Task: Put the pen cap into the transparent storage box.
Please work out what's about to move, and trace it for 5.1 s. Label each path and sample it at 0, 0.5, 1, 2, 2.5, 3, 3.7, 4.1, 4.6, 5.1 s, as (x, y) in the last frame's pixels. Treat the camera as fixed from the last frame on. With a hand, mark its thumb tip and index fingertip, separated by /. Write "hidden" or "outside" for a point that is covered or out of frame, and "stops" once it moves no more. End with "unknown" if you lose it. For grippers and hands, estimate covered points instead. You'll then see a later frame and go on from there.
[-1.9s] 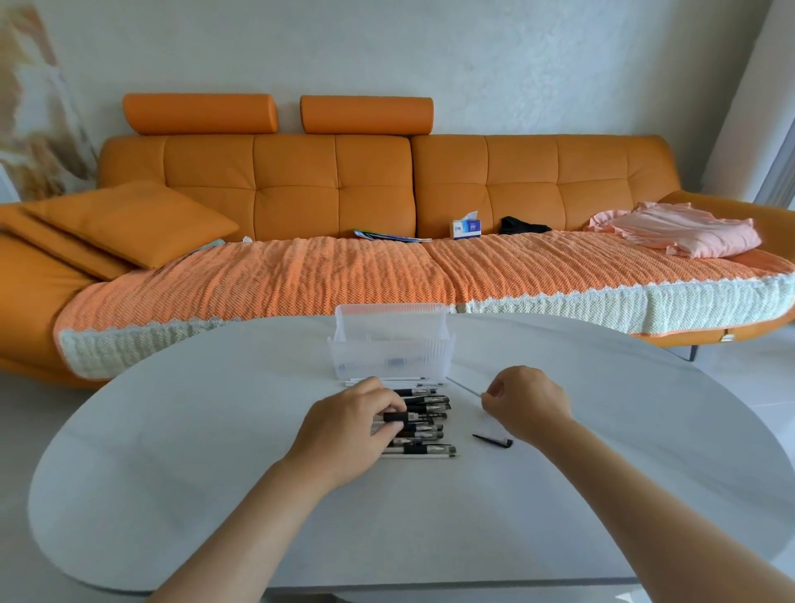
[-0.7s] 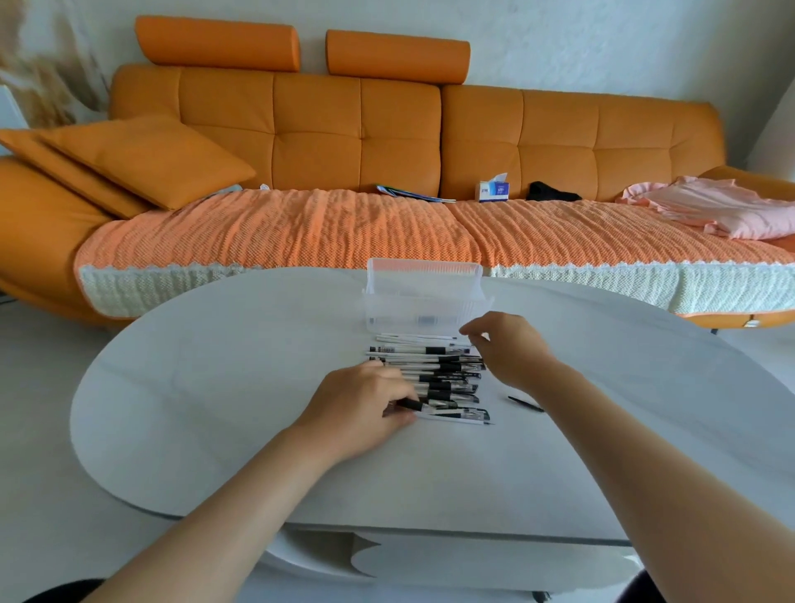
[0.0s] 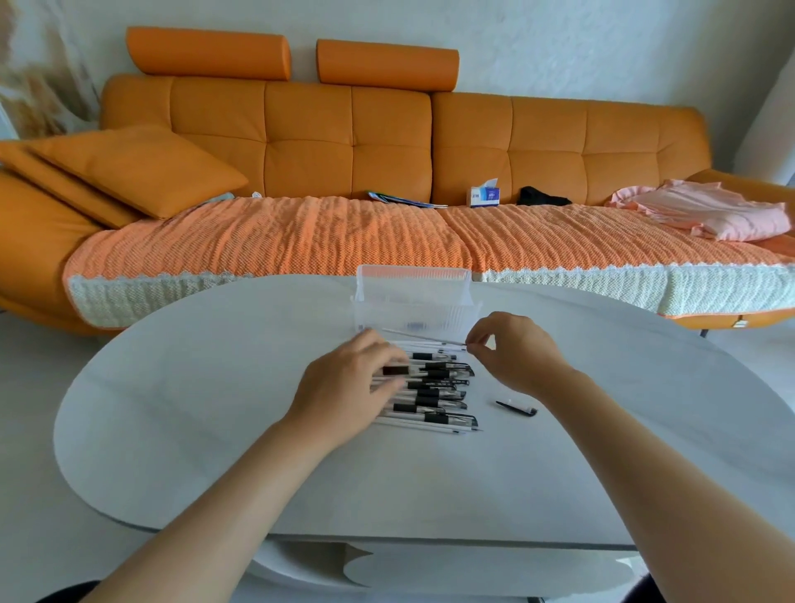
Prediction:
clear pen body with black grip: (390, 370) (394, 358) (388, 350) (416, 367) (429, 373) (450, 372) (463, 364) (471, 360) (456, 356) (449, 363)
thin white pen refill: (425, 337) (440, 356) (445, 345) (453, 363) (453, 367) hidden hidden hidden hidden hidden
left hand: (407, 379)/(407, 356) (408, 356)/(407, 357) (405, 344)/(407, 335) (427, 363)/(434, 358) (453, 368)/(455, 367) (477, 364)/(478, 368) (500, 344)/(494, 358) (494, 346)/(493, 357) (481, 346)/(481, 357) (467, 359)/(464, 358)
right hand: (471, 340)/(467, 344) (464, 360)/(450, 350) (486, 349)/(475, 353) (465, 375)/(448, 346) (468, 369)/(460, 367) (483, 368)/(480, 373) (508, 354)/(516, 369) (501, 352)/(512, 369) (492, 351)/(497, 369) (496, 375)/(492, 380)

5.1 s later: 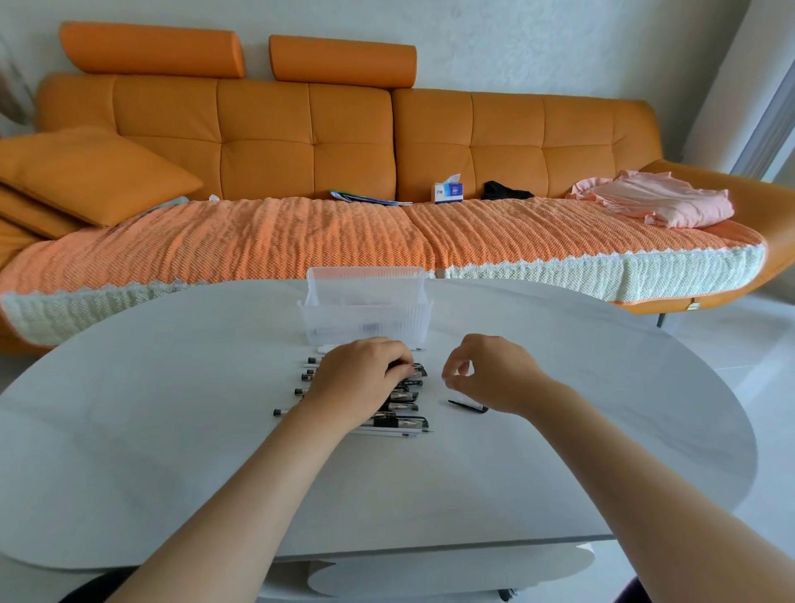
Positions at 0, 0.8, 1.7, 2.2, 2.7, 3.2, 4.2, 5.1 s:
clear pen body with black grip: (396, 366) (403, 375) (400, 373) (406, 373) (408, 372) (408, 369) (409, 367) (410, 377)
pen cap with black clip: (468, 405) (468, 405) (468, 405) (468, 405) (468, 405) (468, 405) (468, 405) (468, 376)
silver pen tip cone: hidden hidden (417, 372) (427, 373) (437, 374) (427, 370) (433, 368) (434, 378)
left hand: (414, 360)/(412, 360) (415, 369)/(421, 365) (410, 373)/(414, 363) (420, 376)/(419, 371) (418, 376)/(420, 371) (414, 375)/(422, 368) (415, 366)/(421, 363) (416, 373)/(422, 373)
right hand: (446, 375)/(443, 379) (470, 375)/(466, 374) (419, 379)/(424, 373) (421, 373)/(423, 376) (429, 382)/(430, 363) (432, 367)/(431, 375) (452, 365)/(448, 369) (442, 384)/(442, 375)

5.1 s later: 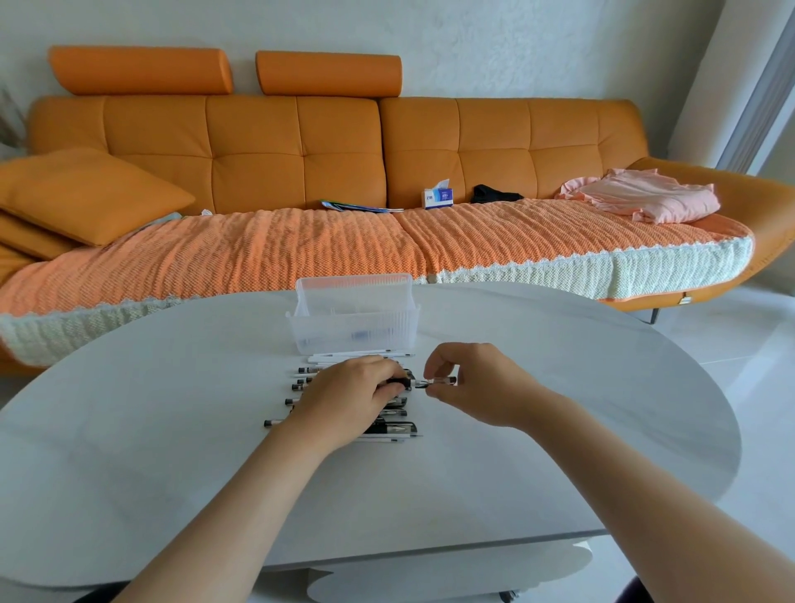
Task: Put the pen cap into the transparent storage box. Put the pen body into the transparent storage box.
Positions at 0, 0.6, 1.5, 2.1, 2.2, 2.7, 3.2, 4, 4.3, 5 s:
clear pen body with black grip: (396, 383) (403, 378) (365, 364) (355, 308) (351, 312) hidden hidden hidden hidden hidden
pen cap with black clip: (441, 380) (430, 376) (370, 365) (341, 301) (337, 306) hidden hidden hidden hidden hidden
thin white pen refill: (373, 440) (373, 440) (373, 440) (373, 440) (373, 440) (373, 440) (373, 440) (371, 437) (370, 439) (392, 407)
left hand: (403, 379)/(409, 379) (398, 376)/(411, 376) (362, 362)/(363, 354) (327, 342)/(318, 296) (326, 340)/(316, 298) (329, 341)/(319, 296) (359, 366)/(364, 357) (380, 440)/(377, 433) (382, 435)/(379, 430) (380, 411)/(377, 411)
right hand: (429, 388)/(428, 380) (419, 375)/(422, 383) (389, 365)/(373, 354) (380, 291)/(364, 299) (379, 294)/(359, 307) (368, 318)/(347, 310) (429, 356)/(419, 355) (429, 427)/(423, 422) (426, 439)/(427, 434) (409, 409)/(411, 415)

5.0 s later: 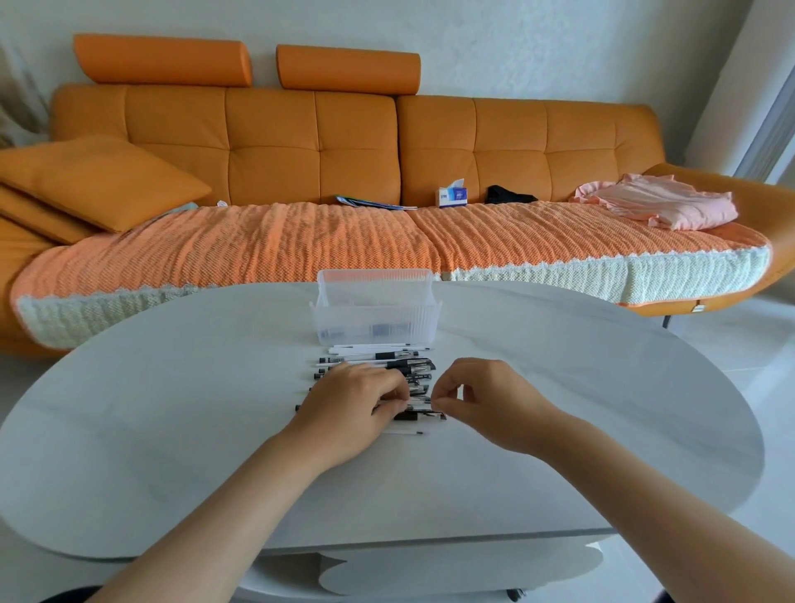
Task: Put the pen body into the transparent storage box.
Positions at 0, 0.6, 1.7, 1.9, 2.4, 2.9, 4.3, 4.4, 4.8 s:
thin white pen refill: (415, 399) (408, 391) (389, 437) stops
clear pen body with black grip: hidden hidden (386, 393) (387, 396) (373, 405) (385, 382) (382, 383) (382, 382) (395, 383)
pen cap with black clip: hidden hidden (413, 389) (420, 392) (403, 410) hidden (449, 400) stops
left hand: (405, 402)/(402, 402) (401, 398)/(404, 402) (394, 406)/(393, 380) (381, 397)/(384, 389) (385, 409)/(383, 405) (385, 383)/(389, 386) (392, 379)/(396, 375) stops
right hand: (434, 401)/(436, 406) (417, 386)/(426, 400) (419, 385)/(418, 390) (406, 403)/(407, 383) (387, 423)/(394, 403) (398, 380)/(399, 392) (450, 395)/(442, 377) (446, 387)/(440, 369) (423, 374)/(417, 383)

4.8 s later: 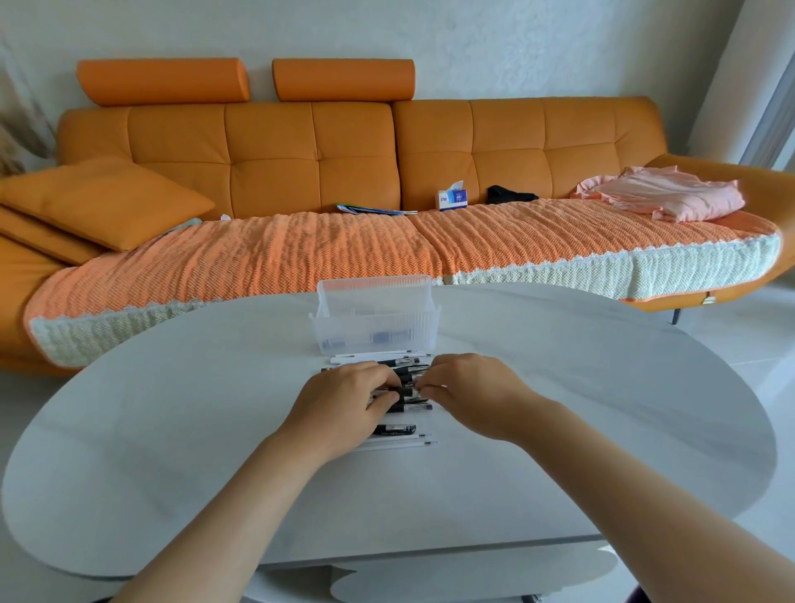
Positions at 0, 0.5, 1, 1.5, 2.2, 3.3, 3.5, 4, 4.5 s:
clear pen body with black grip: (397, 390) (391, 395) (391, 398) (393, 400) (334, 382) (373, 431) (375, 419) (373, 410) (373, 410)
silver pen tip cone: (416, 390) (412, 394) (413, 399) (414, 400) hidden hidden (447, 414) stops
thin white pen refill: hidden hidden hidden hidden (393, 391) (384, 431) stops
thin white pen refill: hidden hidden hidden hidden (378, 359) (378, 359) (378, 359) (389, 357) (406, 346)
left hand: (394, 388)/(399, 381) (394, 388)/(395, 391) (391, 387)/(386, 400) (394, 390)/(392, 404) (337, 387)/(342, 384) (392, 450)/(391, 430) (391, 442)/(394, 411) (391, 420)/(393, 393) (390, 421)/(394, 392)
right hand: (421, 381)/(417, 391) (406, 399)/(410, 387) (403, 406)/(409, 385) (407, 403)/(416, 390) (436, 386)/(442, 393) (435, 425)/(439, 416) (433, 388)/(433, 387) (434, 351)/(429, 354) (449, 348)/(446, 353)

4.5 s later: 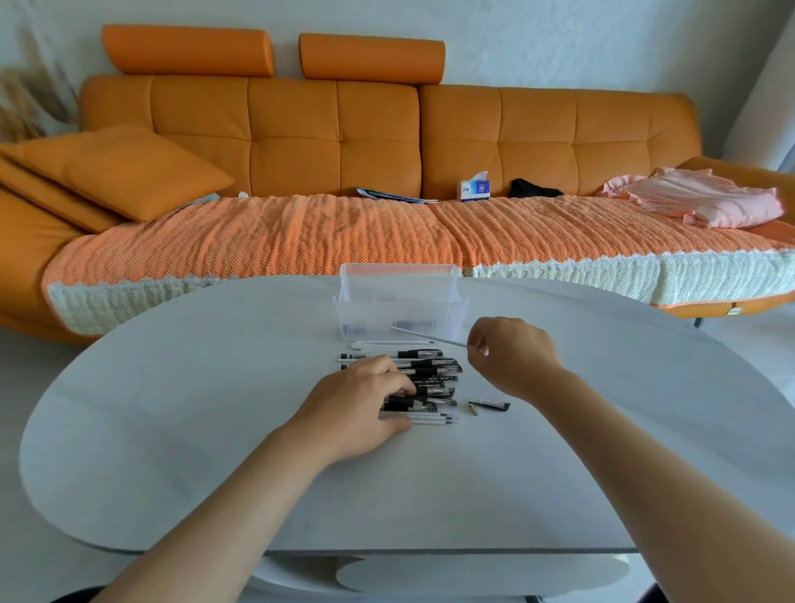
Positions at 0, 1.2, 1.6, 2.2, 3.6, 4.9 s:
clear pen body with black grip: (397, 400) (378, 351) (376, 355) (397, 384) (411, 384) (420, 378)
thin white pen refill: (434, 337) (428, 359) (429, 357) (444, 378) hidden hidden
left hand: (415, 413)/(419, 383) (382, 350)/(388, 332) (384, 351)/(392, 343) (413, 380)/(420, 369) (433, 386)/(435, 385) (438, 377)/(440, 373)
right hand: (477, 342)/(472, 347) (477, 351)/(459, 357) (476, 349)/(459, 357) (451, 381)/(436, 362) (444, 383)/(443, 393) (493, 383)/(482, 383)

